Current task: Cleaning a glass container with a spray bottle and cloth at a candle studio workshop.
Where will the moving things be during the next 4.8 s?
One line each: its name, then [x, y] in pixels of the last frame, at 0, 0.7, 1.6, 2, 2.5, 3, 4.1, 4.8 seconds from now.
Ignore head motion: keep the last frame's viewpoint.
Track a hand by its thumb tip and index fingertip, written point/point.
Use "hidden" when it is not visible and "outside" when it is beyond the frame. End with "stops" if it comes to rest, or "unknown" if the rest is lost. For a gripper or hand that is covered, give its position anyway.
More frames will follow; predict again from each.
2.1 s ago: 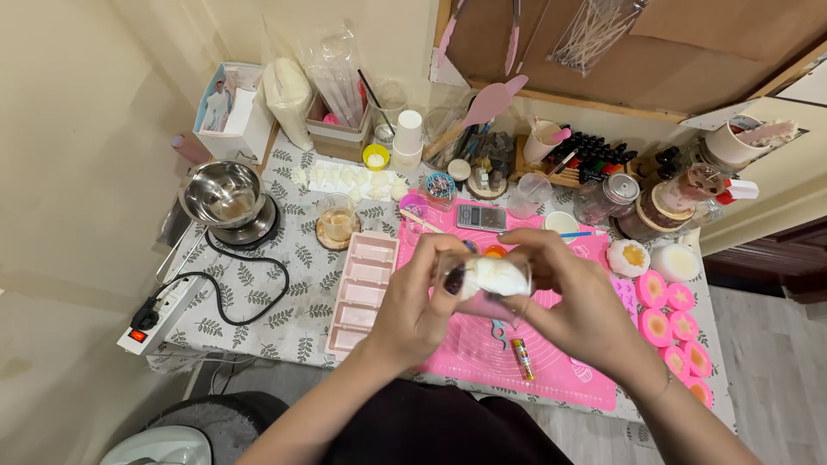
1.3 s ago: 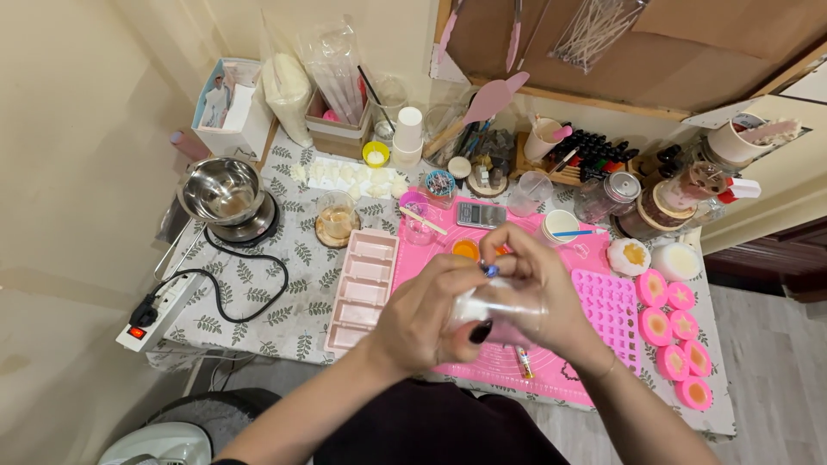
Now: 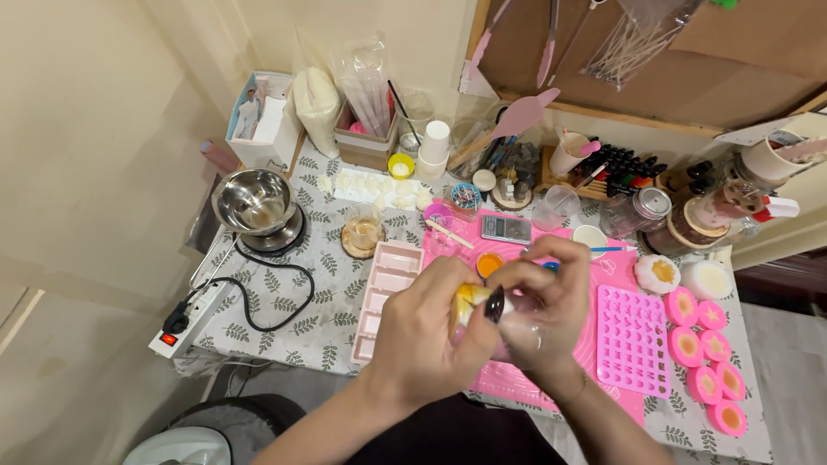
clear measuring cup: [498, 316] [455, 308] [483, 302] [498, 316] [492, 322] [504, 332] [516, 325] [515, 350]
crumpled stained tissue: [473, 305] [441, 296] [466, 298] [476, 307] [472, 318] [485, 327] [504, 332] [504, 346]
left hand: [486, 305]/[473, 292] [478, 341]/[453, 267] [484, 346]/[467, 265] [499, 356]/[490, 280] [494, 359]/[485, 274] [507, 374]/[498, 297] [525, 356]/[524, 300] [515, 381]/[527, 324]
right hand: [490, 290]/[534, 258] [461, 303]/[469, 243] [500, 312]/[496, 276] [502, 326]/[474, 295] [494, 345]/[483, 297] [492, 346]/[472, 327] [578, 322]/[515, 326] [520, 352]/[498, 345]

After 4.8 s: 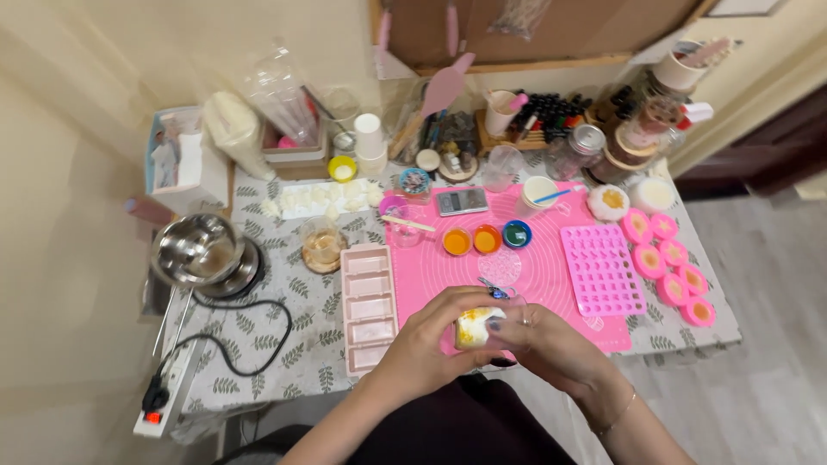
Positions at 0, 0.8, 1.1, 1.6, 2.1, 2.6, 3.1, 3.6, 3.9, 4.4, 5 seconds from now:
clear measuring cup: [488, 329] [588, 251] [618, 248] [689, 234] [467, 290] [181, 366] [31, 316] outside outside outside [31, 280]
crumpled stained tissue: [478, 327] [769, 348] [703, 291] [683, 270] hidden hidden hidden hidden hidden hidden hidden
white tissue sheet: hidden hidden hidden hidden hidden hidden [166, 162] [204, 167] [203, 168] [203, 171] [116, 129]
left hand: [496, 358]/[493, 301] [580, 245]/[585, 236] [607, 238]/[614, 242] [677, 221]/[688, 218] [438, 296]/[472, 275] [140, 400]/[187, 331] outside/[43, 289] outside outside outside/[13, 252] outside/[47, 252]
right hand: [497, 324]/[475, 323] [745, 365]/[738, 358] [690, 316]/[684, 314] [695, 335]/[681, 331] [591, 232]/[574, 225] [329, 247]/[324, 245] [162, 177]/[164, 171] [214, 182]/[213, 168] [212, 177]/[217, 173] [211, 192]/[209, 131] [92, 79]/[106, 75]

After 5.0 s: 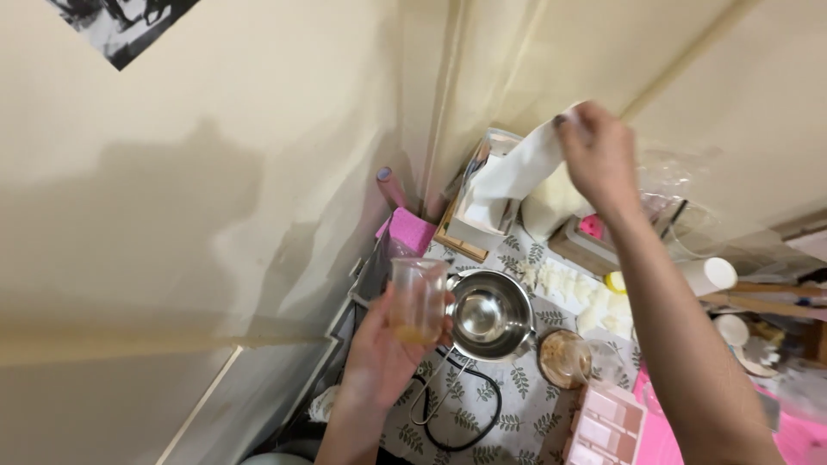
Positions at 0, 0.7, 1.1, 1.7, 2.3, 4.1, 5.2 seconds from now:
clear measuring cup: [417, 300] [617, 453] outside outside outside hidden outside
white tissue sheet: [523, 165] outside outside outside outside outside outside
left hand: [386, 290]/[436, 273] [621, 413]/[632, 441] outside outside outside unknown
right hand: [561, 121]/[565, 119] outside outside outside outside outside outside

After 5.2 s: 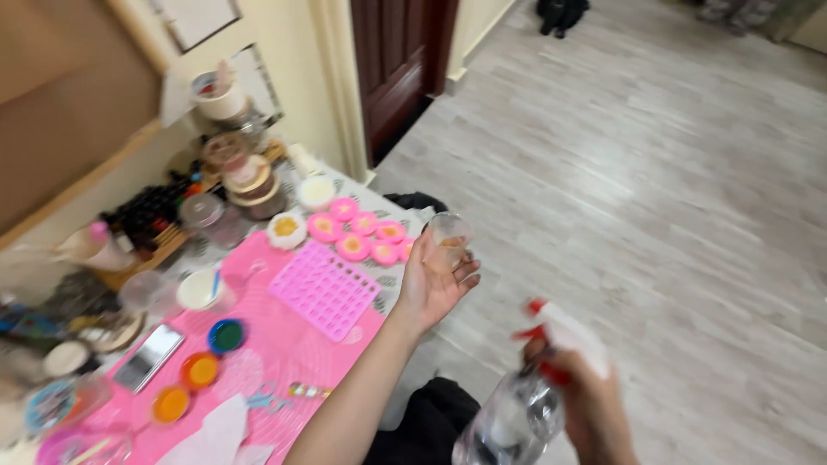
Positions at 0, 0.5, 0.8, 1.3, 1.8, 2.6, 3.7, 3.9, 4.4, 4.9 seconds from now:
clear measuring cup: [447, 240] [541, 218] [566, 220] [573, 214] [565, 218] [578, 257] outside outside outside outside
white tissue sheet: [213, 438] [213, 438] [213, 438] [213, 438] [213, 438] [213, 438] [213, 438] [213, 438] [213, 438] outside
clear spray bottle with red and white trigger: [523, 400] [620, 305] [632, 265] [626, 252] [620, 258] [605, 309] [288, 127] [291, 144] [261, 162] [261, 162]
left hand: [425, 234]/[459, 244] [521, 190]/[546, 206] [558, 185]/[579, 211] [571, 183]/[585, 213] [564, 188]/[576, 217] [572, 227]/[587, 254] unknown
right hand: [561, 354]/[541, 311] [591, 302]/[557, 263] [583, 258]/[585, 253] [577, 240]/[579, 255] [570, 244]/[575, 259] [587, 286]/[592, 286] [302, 111]/[306, 99] [302, 131]/[307, 109] [320, 269]/[309, 263] [217, 464]/outside

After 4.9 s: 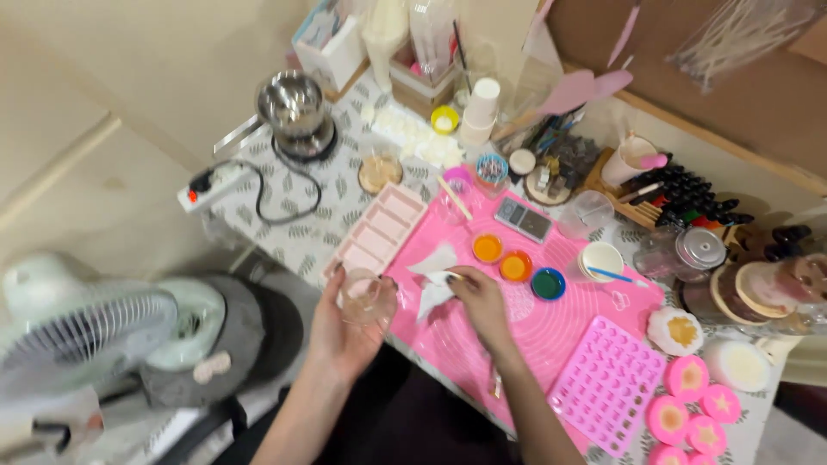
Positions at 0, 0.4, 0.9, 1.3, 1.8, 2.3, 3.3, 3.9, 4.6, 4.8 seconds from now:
clear measuring cup: [366, 298] [371, 271] [378, 236] [390, 232] [399, 225] [405, 210] [431, 276] [426, 280] [427, 288] [420, 287]
white tissue sheet: [435, 278] [395, 242] [379, 235] [398, 229] [413, 237] [418, 219] [449, 298] [444, 302] [463, 314] [450, 313]
left hand: [338, 272]/[373, 272] [373, 200]/[406, 198] [369, 191]/[393, 199] [380, 189]/[408, 200] [386, 189]/[418, 193] [387, 180]/[410, 186] [441, 190]/[460, 244] [413, 195]/[448, 240] [416, 195]/[451, 254] [415, 188]/[448, 255]
right hand: [453, 286]/[449, 276] [445, 255]/[439, 239] [364, 258]/[371, 229] [383, 264]/[391, 247] [399, 263]/[404, 232] [392, 245]/[406, 203] [431, 324]/[440, 280] [397, 322]/[429, 279] [417, 345]/[439, 315] [434, 352]/[442, 306]

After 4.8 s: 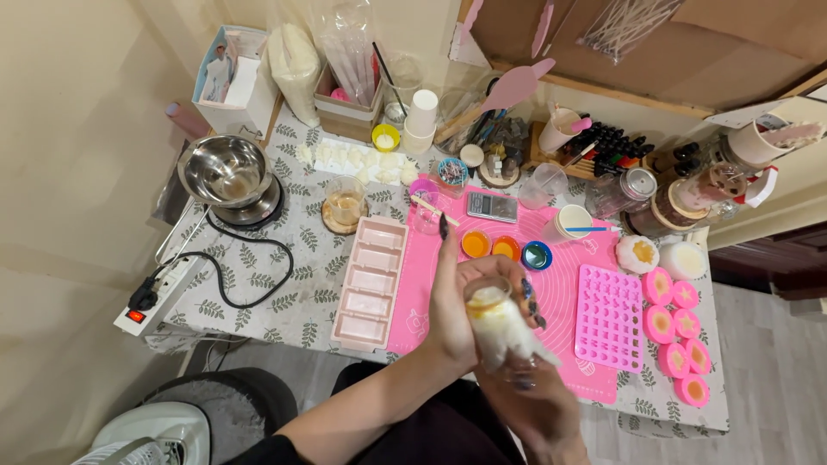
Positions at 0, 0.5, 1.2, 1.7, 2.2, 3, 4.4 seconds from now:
clear measuring cup: [499, 325] [489, 322] [477, 318] [474, 310] [484, 301] [484, 314] [523, 290]
white tissue sheet: [500, 328] [493, 320] [482, 315] [477, 308] [488, 301] [482, 312] [514, 293]
left hand: [444, 232]/[511, 285] [432, 232]/[500, 282] [419, 230]/[488, 277] [412, 225]/[482, 270] [422, 227]/[486, 257] [461, 222]/[509, 280] [561, 340]/[527, 231]
right hand: [517, 374]/[490, 325] [479, 394]/[472, 334] [470, 388]/[468, 336] [458, 369]/[463, 334] [469, 360]/[477, 319] [529, 316]/[479, 323] [559, 335]/[519, 357]

